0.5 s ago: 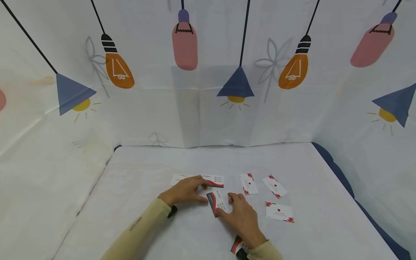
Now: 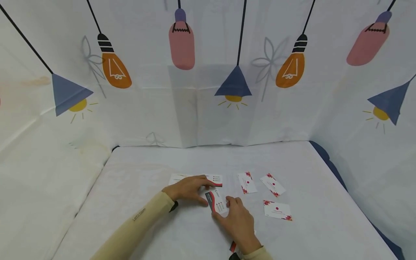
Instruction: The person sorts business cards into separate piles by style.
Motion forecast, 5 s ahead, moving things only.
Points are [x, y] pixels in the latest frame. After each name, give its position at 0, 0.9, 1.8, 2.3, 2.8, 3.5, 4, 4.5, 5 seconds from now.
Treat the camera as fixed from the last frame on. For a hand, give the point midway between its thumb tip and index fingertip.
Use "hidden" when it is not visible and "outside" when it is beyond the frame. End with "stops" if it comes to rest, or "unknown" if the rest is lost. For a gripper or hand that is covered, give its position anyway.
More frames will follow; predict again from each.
left hand: [213, 198] [214, 201] [213, 201] [212, 203] [212, 202] [208, 204] stops

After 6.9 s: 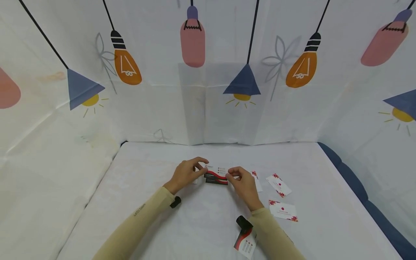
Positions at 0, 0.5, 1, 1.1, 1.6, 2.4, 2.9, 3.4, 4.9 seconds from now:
left hand: [208, 168] [210, 169] [210, 173] [210, 174] [210, 174] [209, 174] [209, 172] [219, 178] [250, 224]
right hand: [228, 176] [229, 176] [229, 180] [229, 181] [229, 181] [229, 182] [229, 181] [230, 184] [255, 224]

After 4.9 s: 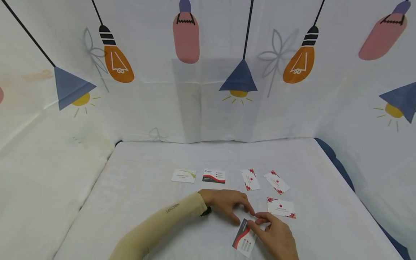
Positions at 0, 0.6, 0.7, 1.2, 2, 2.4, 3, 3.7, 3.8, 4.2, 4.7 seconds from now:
red and black wave business card: [246, 238] [246, 238] [246, 238] [245, 237] [244, 238] [244, 238] [244, 236] [247, 228] [247, 227] [248, 225] [248, 224]
left hand: [248, 222] [247, 227] [247, 227] [245, 227] [248, 232] [249, 233] [247, 231] [243, 221] [242, 221] [241, 218] [242, 215]
right hand: [253, 222] [261, 225] [262, 225] [260, 225] [261, 225] [260, 225] [259, 228] [255, 231] stops

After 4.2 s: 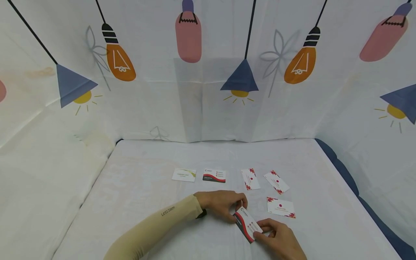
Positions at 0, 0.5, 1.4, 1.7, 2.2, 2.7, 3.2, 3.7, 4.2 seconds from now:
red and black wave business card: [248, 225] [248, 223] [243, 203] [236, 190] [225, 179] [218, 175] stops
left hand: [241, 217] [242, 214] [236, 195] [229, 183] [216, 173] [209, 171] [207, 172] stops
right hand: [255, 234] [256, 232] [253, 207] [246, 194] [234, 180] [227, 174] [223, 173] stops

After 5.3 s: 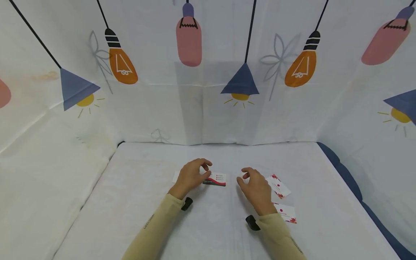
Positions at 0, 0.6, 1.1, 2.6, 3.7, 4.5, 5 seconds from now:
left hand: [211, 171] [227, 177] [237, 177] [252, 182] [247, 178] [241, 177] [239, 177]
right hand: [241, 176] [254, 185] [257, 188] [256, 191] [258, 190] [259, 183] [256, 179]

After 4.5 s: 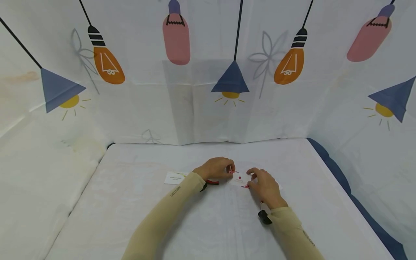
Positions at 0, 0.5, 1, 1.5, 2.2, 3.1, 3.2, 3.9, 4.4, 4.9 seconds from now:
left hand: [234, 176] [231, 175] [231, 176] [232, 174] [242, 173] [250, 172] [250, 173] [259, 172] [261, 173] [261, 175]
right hand: [251, 181] [248, 177] [248, 179] [254, 177] [278, 187] [277, 189] [277, 189] [275, 187] [273, 186] [276, 183]

